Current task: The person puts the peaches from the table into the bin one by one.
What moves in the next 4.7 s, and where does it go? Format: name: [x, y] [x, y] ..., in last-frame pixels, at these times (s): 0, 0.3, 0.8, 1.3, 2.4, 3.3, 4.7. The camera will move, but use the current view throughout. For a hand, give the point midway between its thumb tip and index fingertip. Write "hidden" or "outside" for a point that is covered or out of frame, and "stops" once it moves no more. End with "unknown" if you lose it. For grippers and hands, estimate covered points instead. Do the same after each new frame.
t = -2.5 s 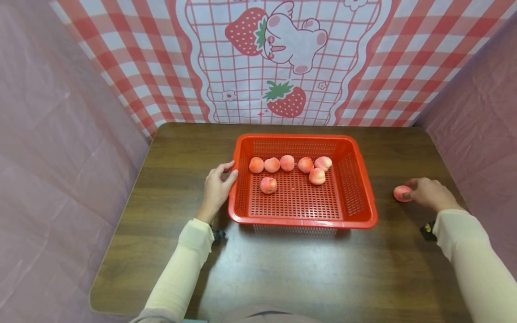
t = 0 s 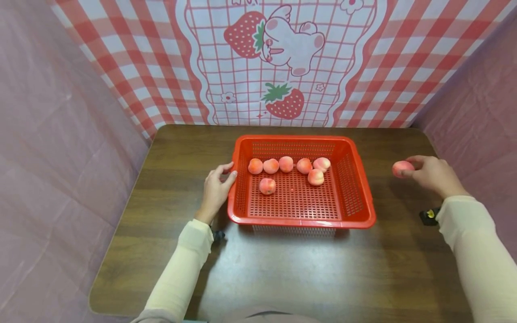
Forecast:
pink peach: [402, 170] [401, 165] [397, 151] [380, 142] [335, 143] [310, 162] [292, 181]
right hand: [407, 166] [405, 161] [399, 148] [382, 138] [337, 142] [312, 161] [296, 182]

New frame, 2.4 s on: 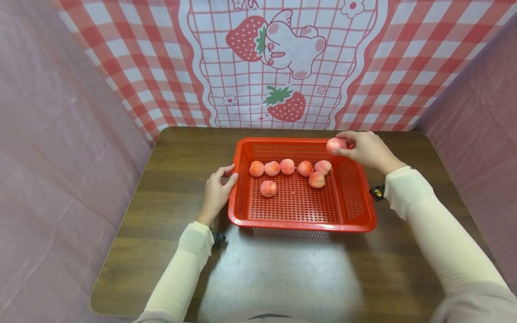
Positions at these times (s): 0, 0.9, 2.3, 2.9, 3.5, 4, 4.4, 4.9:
pink peach: [336, 146] [311, 165] [293, 184] stops
right hand: [338, 145] [313, 163] [297, 185] stops

